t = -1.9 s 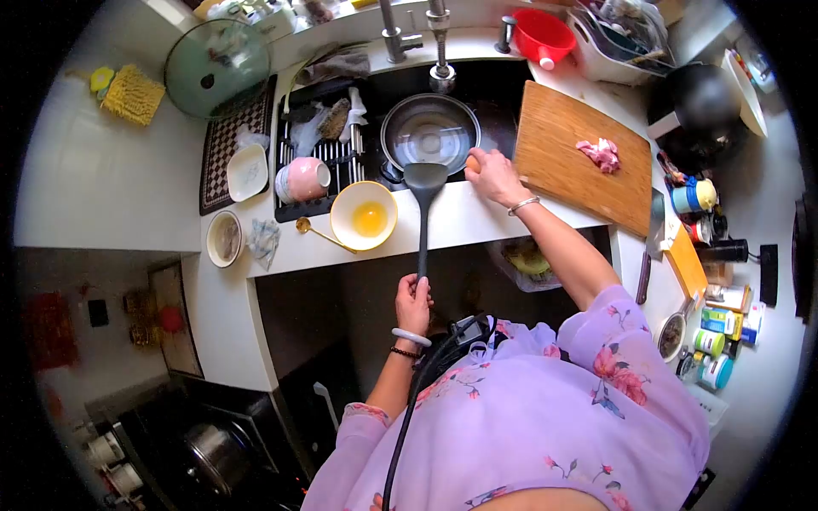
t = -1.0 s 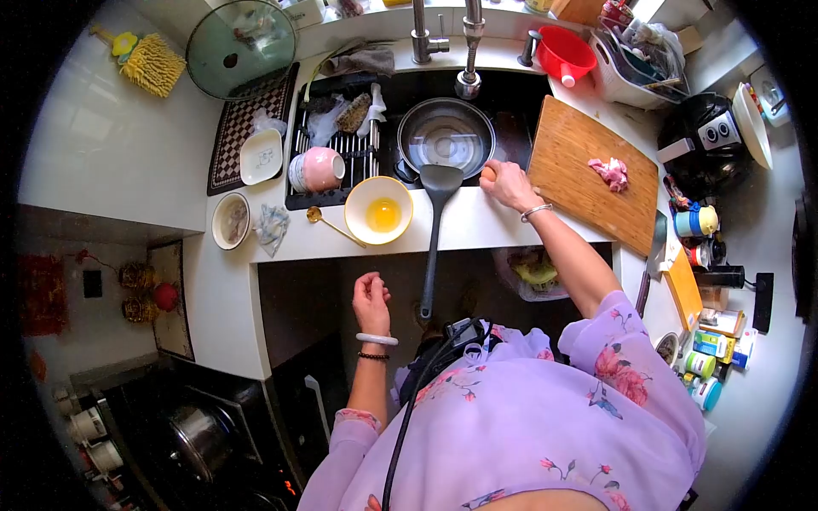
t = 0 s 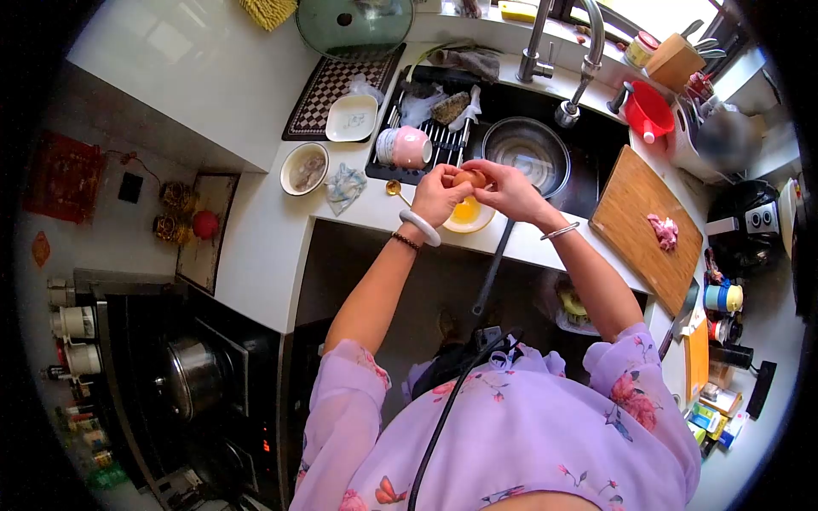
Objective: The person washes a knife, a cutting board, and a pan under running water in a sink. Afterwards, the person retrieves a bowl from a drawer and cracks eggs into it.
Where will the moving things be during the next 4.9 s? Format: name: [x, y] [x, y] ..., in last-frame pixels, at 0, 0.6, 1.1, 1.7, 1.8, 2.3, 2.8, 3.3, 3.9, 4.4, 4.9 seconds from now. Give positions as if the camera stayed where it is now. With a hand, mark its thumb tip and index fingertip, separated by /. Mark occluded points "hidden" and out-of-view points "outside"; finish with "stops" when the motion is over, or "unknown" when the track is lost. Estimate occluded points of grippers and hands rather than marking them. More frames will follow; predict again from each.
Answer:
brown egg: [468, 179] [461, 174] [463, 174] [459, 178] [453, 175] [447, 167] [458, 157] [457, 158] [461, 149] [452, 157] [466, 178]
left hand: [470, 185]/[462, 175] [466, 171]/[461, 171] [464, 174]/[466, 166] [455, 188]/[459, 165] [453, 184]/[456, 160] [442, 172]/[449, 157] [449, 161]/[460, 140] [449, 167]/[461, 141] [449, 160]/[469, 130] [437, 165]/[452, 139] [451, 178]/[464, 165]
right hand: [471, 189]/[467, 171] [466, 185]/[462, 165] [465, 184]/[459, 167] [478, 187]/[466, 163] [481, 185]/[473, 157] [479, 198]/[461, 169] [481, 190]/[464, 161] [488, 189]/[467, 161] [486, 180]/[471, 157] [478, 207]/[468, 186] [461, 198]/[465, 187]

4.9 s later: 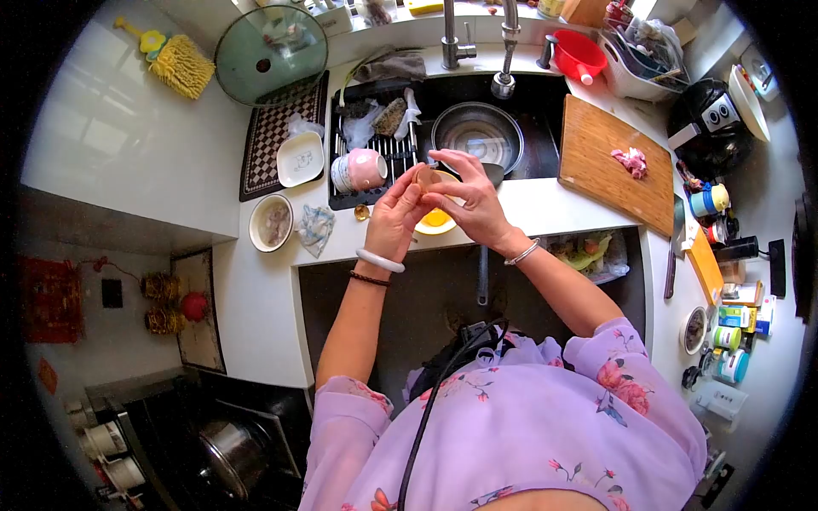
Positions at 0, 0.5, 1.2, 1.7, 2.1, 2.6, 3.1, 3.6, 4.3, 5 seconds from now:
brown egg: [428, 179] [425, 167] [406, 154] [434, 181] [598, 225] [606, 243] hidden hidden hidden hidden
left hand: [414, 184]/[421, 167] [421, 177]/[427, 151] [401, 170]/[412, 134] [428, 180]/[431, 165] [521, 205]/[524, 202] [538, 250]/[538, 246] [540, 296]/[543, 293] [433, 405]/[440, 401] [503, 443]/[504, 443] [524, 433]/[520, 433]
right hand: [430, 199]/[430, 187] [447, 196]/[428, 177] [459, 197]/[443, 190] [455, 205]/[453, 182] [588, 237]/[591, 231] [606, 250]/[610, 242] [621, 253]/[620, 253] [524, 239]/[523, 241] [491, 159]/[484, 153] [488, 153]/[483, 148]

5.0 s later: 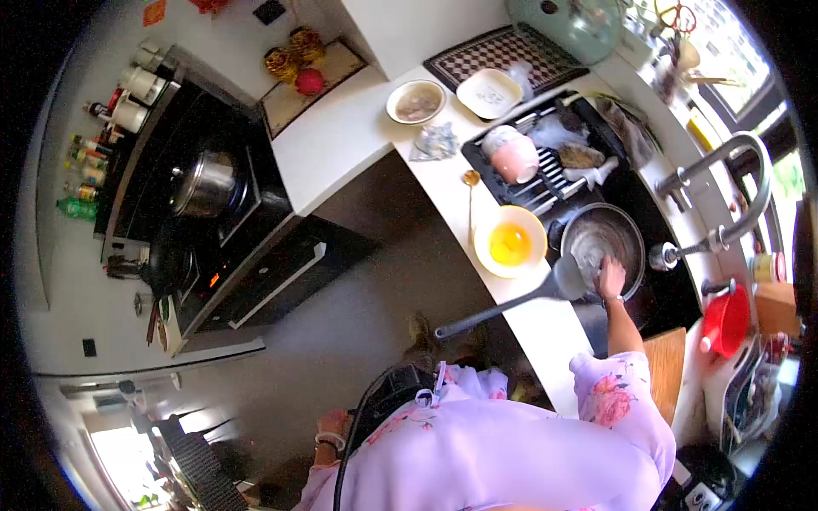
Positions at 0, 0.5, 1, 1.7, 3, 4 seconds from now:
left hand: [346, 419]/[345, 416] [333, 400]/[337, 397] [335, 398]/[336, 398] [322, 380]/[321, 376] [310, 458]/[310, 455] [247, 452]/[252, 452]
right hand: [597, 271]/[600, 264] [603, 260]/[607, 261] [606, 256]/[610, 255] [618, 257]/[625, 247] [224, 426]/[216, 421] [154, 407]/[154, 407]

